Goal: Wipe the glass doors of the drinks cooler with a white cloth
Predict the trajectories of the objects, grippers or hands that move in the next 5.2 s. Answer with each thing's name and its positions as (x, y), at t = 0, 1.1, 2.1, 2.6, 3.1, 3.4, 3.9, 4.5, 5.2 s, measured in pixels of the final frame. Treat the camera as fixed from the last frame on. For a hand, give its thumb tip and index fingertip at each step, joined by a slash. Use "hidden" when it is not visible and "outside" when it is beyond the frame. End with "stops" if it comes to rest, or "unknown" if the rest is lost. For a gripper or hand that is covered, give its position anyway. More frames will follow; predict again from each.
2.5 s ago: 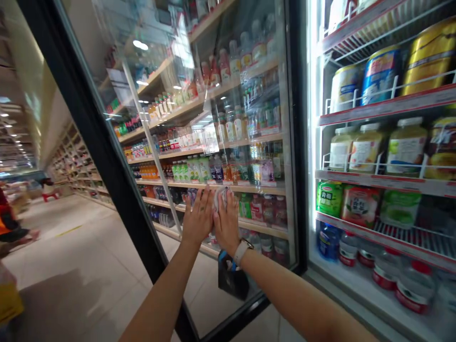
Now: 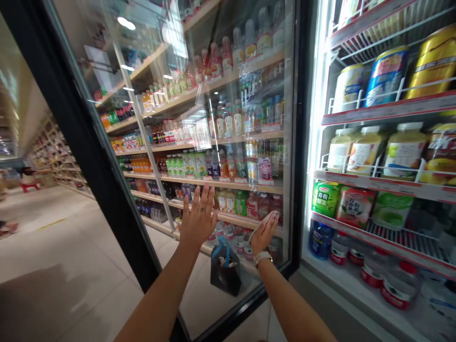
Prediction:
white cloth: (266, 225) (271, 202) (267, 175) (277, 205) (232, 185) (245, 205) (248, 216) (248, 202) (243, 208)
right hand: (265, 224)/(274, 212) (267, 205)/(272, 192) (261, 182)/(267, 168) (272, 205)/(280, 197) (222, 196)/(228, 177) (236, 214)/(241, 199) (237, 223)/(247, 209) (239, 209)/(242, 194) (236, 213)/(240, 198)

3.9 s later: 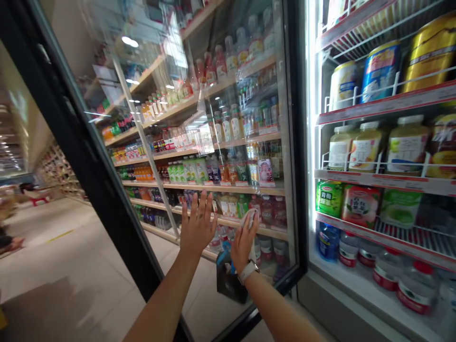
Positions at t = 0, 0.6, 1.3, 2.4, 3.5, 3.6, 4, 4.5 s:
white cloth: (249, 220) (249, 205) (244, 212) (265, 224) (264, 210) (269, 212) (242, 200) (248, 200)
right hand: (239, 228)/(248, 213) (241, 213)/(243, 198) (237, 218)/(240, 202) (259, 230)/(262, 216) (259, 217)/(259, 203) (265, 220)/(266, 206) (232, 211)/(230, 195) (239, 207)/(235, 192)

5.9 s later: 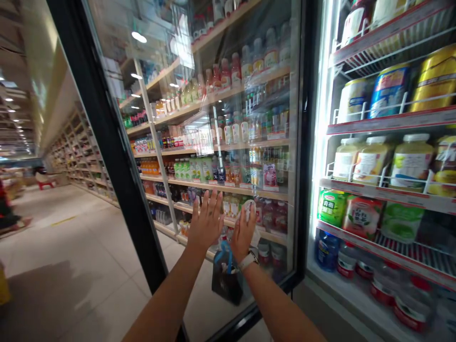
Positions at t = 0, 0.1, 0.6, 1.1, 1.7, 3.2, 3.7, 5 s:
white cloth: (248, 212) (253, 222) (249, 226) (239, 200) (249, 226) (252, 169) (266, 213) (232, 242)
right hand: (239, 221)/(243, 206) (242, 229)/(246, 213) (238, 231)/(245, 215) (229, 208)/(232, 191) (239, 235)/(242, 219) (246, 179)/(247, 162) (258, 223)/(262, 209) (232, 253)/(220, 242)

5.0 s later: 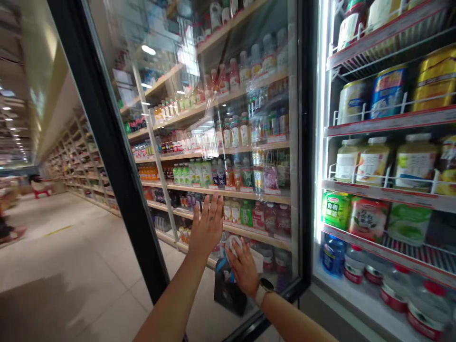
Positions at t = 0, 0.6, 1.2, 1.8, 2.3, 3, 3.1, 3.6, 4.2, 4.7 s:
white cloth: (236, 249) (238, 190) (239, 244) (245, 210) (247, 220) (255, 197) (256, 199) (264, 193) (264, 207) (260, 179)
left hand: (222, 218)/(222, 199) (224, 218)/(224, 200) (225, 221)/(225, 201) (228, 224)/(229, 204) (231, 225)/(230, 204) (257, 209)/(254, 187) (255, 209)/(254, 187) (252, 208)/(253, 188) (249, 206)/(250, 187) (248, 206)/(249, 187)
right hand: (236, 261)/(223, 249) (230, 204)/(229, 185) (233, 255)/(227, 241) (237, 222)/(236, 204) (242, 235)/(238, 219) (248, 209)/(246, 193) (250, 213)/(245, 199) (259, 205)/(257, 190) (258, 217)/(256, 204) (256, 193)/(253, 178)

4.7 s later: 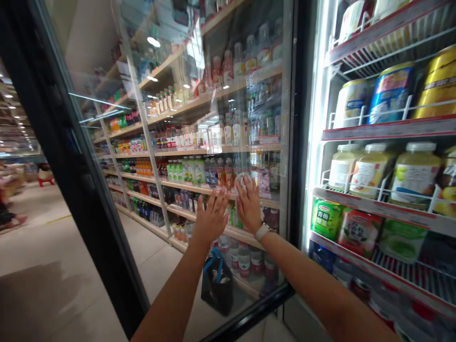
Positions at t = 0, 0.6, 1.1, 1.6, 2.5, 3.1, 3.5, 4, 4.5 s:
white cloth: (244, 185) (245, 207) (242, 217) (242, 194) (236, 195) (235, 183) (238, 217) (237, 185) (238, 224)
black-framed glass cooler door: (191, 154) (194, 158) (201, 158) (198, 158) (196, 157) (196, 158) (196, 158) (197, 157) (196, 155)
right hand: (239, 199)/(235, 184) (238, 216)/(233, 202) (237, 228)/(231, 216) (237, 204)/(233, 189) (228, 208)/(227, 191) (230, 196)/(227, 180) (233, 227)/(225, 216) (231, 195)/(229, 179) (235, 234)/(226, 224)

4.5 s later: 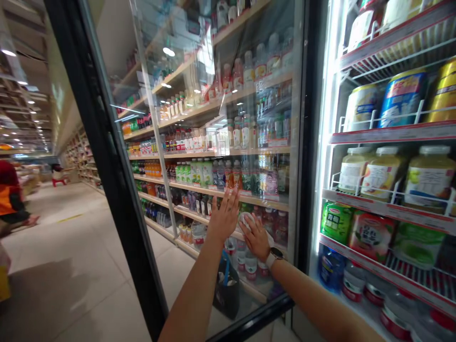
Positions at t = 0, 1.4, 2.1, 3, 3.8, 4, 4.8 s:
white cloth: (249, 225) (258, 177) (265, 190) (270, 177) (264, 203) (254, 173) (248, 186)
right hand: (246, 234)/(237, 224) (252, 187)/(252, 171) (263, 200)/(256, 188) (264, 186)/(266, 170) (257, 214)/(256, 199) (249, 185)/(247, 168) (245, 199)/(240, 183)

